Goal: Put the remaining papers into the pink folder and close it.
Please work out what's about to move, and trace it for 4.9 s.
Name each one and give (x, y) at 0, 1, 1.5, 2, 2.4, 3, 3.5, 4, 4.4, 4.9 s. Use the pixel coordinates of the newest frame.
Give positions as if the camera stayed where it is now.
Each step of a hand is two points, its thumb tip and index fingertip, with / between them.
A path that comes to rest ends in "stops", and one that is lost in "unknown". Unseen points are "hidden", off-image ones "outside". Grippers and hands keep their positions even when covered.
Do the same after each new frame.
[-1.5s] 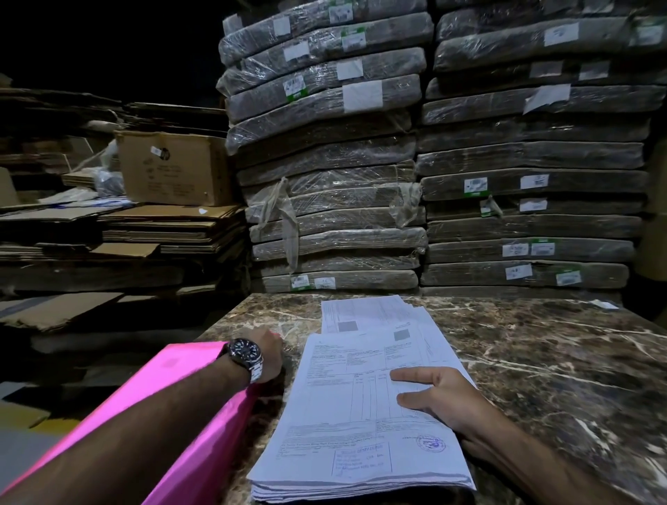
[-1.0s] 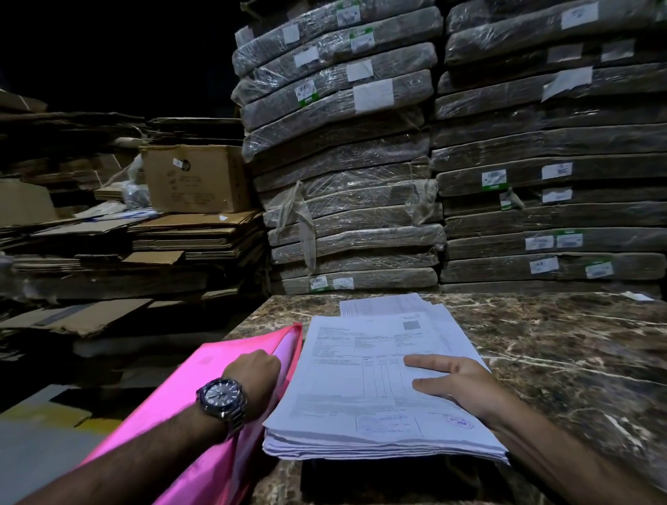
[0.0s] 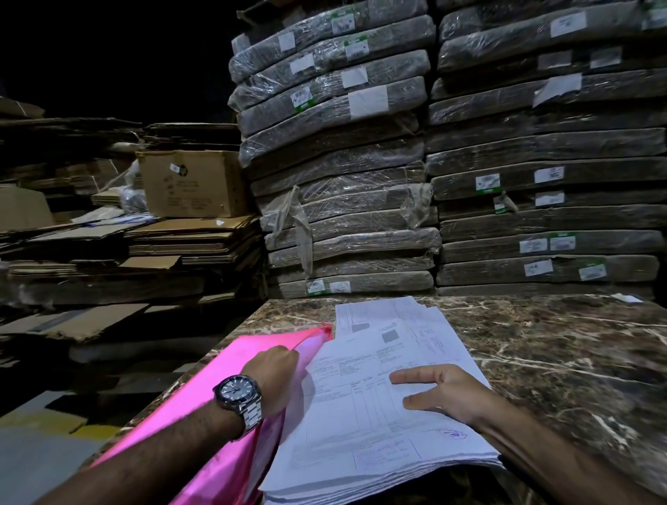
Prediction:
pink zip folder: (214, 401) (222, 393) (226, 386) (226, 382) (224, 382) (215, 391) (209, 394) (207, 400) (203, 401) (225, 393)
stack of stamped white papers: (370, 401) (350, 405) (334, 392) (323, 387) (321, 384) (304, 399) (295, 398) (293, 401) stops
left hand: (278, 370)/(292, 354) (268, 394)/(286, 403) (237, 454)/(250, 437) (208, 429)/(231, 430) (207, 442)/(220, 433) (257, 419)/(245, 409) (259, 401)/(238, 410) (250, 401)/(238, 412) (242, 414)/(223, 424) (265, 412)/(245, 425)
right hand: (405, 410)/(391, 386) (388, 415)/(377, 395) (387, 416)/(376, 401) (366, 400)/(355, 386) (361, 399)/(353, 383) (320, 400)/(317, 383) (305, 401)/(302, 387) (313, 406)/(301, 392) (309, 412)/(302, 399) (299, 409)/(288, 396)

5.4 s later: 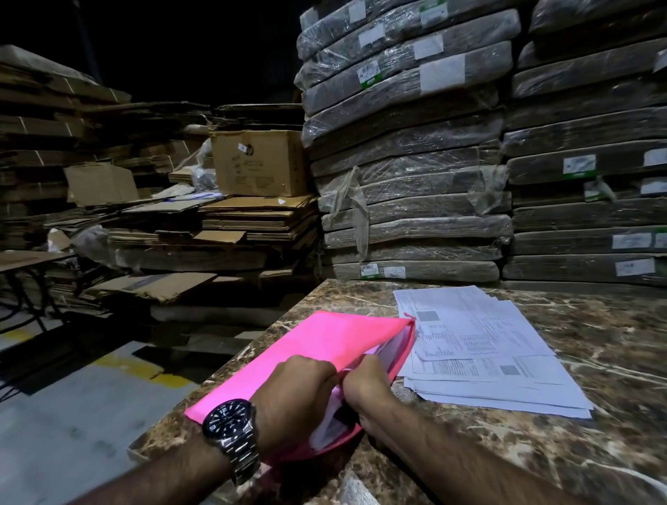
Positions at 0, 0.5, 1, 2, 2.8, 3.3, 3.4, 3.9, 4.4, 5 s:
pink zip folder: (302, 362) (290, 368) stops
stack of printed white papers: (482, 345) (482, 345) (482, 345) (482, 345) (486, 346) (486, 346) (485, 346) (484, 345) (519, 333) (580, 357)
left hand: (344, 391)/(331, 387) (334, 379)/(315, 386) (366, 376)/(336, 376) (442, 346)/(410, 350) (443, 360)/(411, 346) (449, 362)/(417, 353) (448, 363)/(417, 353) (448, 364)/(417, 356) (468, 337)/(434, 309) (492, 340)/(503, 323)
right hand: (339, 369)/(332, 371) (339, 392)/(333, 382) (391, 365)/(381, 363) (539, 325)/(545, 326) (525, 320)/(525, 324) (511, 322)/(513, 320) (510, 321)/(511, 320) (511, 337)/(503, 332) (556, 341)/(545, 324) (599, 358)/(588, 328)

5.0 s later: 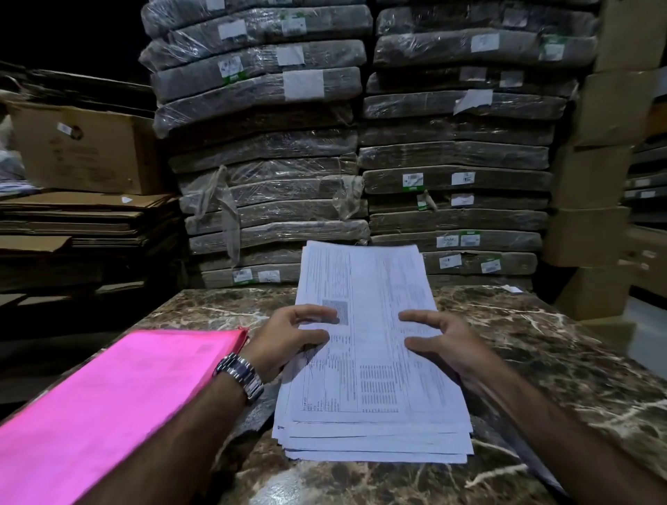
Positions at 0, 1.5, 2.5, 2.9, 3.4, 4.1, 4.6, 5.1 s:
pink zip folder: (117, 408) (117, 408) (100, 415) (96, 419) (121, 408) (161, 409) (175, 395) (171, 398)
stack of printed white papers: (370, 349) (362, 317) (322, 384) (320, 385) (298, 405) (288, 406) (290, 403) (278, 401)
left hand: (326, 339)/(335, 322) (321, 332)/(327, 319) (215, 355)/(244, 334) (224, 346)/(222, 345) (187, 357)/(202, 343) (222, 353)/(243, 347) (167, 475)/(188, 460) (201, 439)/(224, 437)
right hand: (403, 342)/(397, 317) (402, 330)/(397, 313) (356, 381)/(349, 370) (354, 381)/(347, 368) (341, 399)/(330, 382) (333, 397)/(325, 384) (339, 403)/(329, 390) (298, 400)/(295, 384)

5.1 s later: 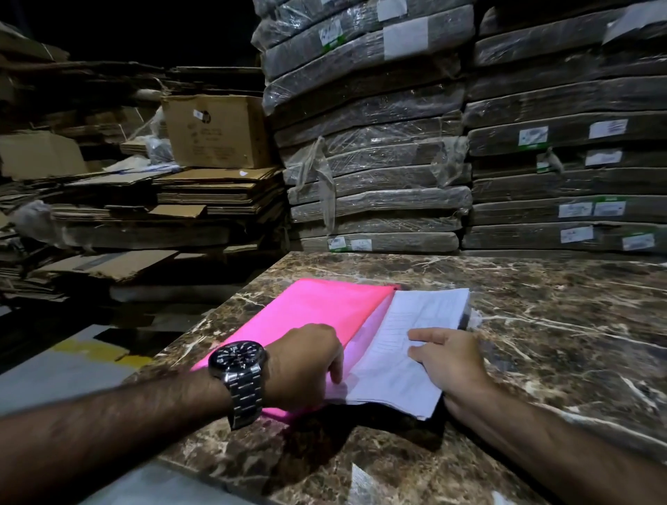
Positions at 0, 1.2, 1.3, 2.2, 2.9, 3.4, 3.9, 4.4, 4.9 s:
pink zip folder: (297, 333) (318, 344) (324, 347) (335, 360) (333, 359) (334, 359) (332, 359) (337, 354) (378, 350)
stack of printed white papers: (391, 349) (376, 378) (379, 381) hidden hidden hidden hidden hidden hidden
left hand: (323, 369)/(341, 372) (372, 312)/(363, 324) (375, 312)/(363, 329) (414, 292)/(414, 297) (425, 284)/(413, 294) (425, 283)/(417, 292) (422, 288)/(411, 296) (412, 290)/(403, 297) (434, 327)/(439, 326)
right hand: (404, 353)/(402, 338) (353, 342)/(346, 341) (364, 346)/(354, 345) (437, 299)/(421, 290) (429, 279)/(431, 293) (428, 283)/(429, 276) (432, 295)/(428, 296) (425, 321)/(421, 327) (445, 326)/(439, 330)

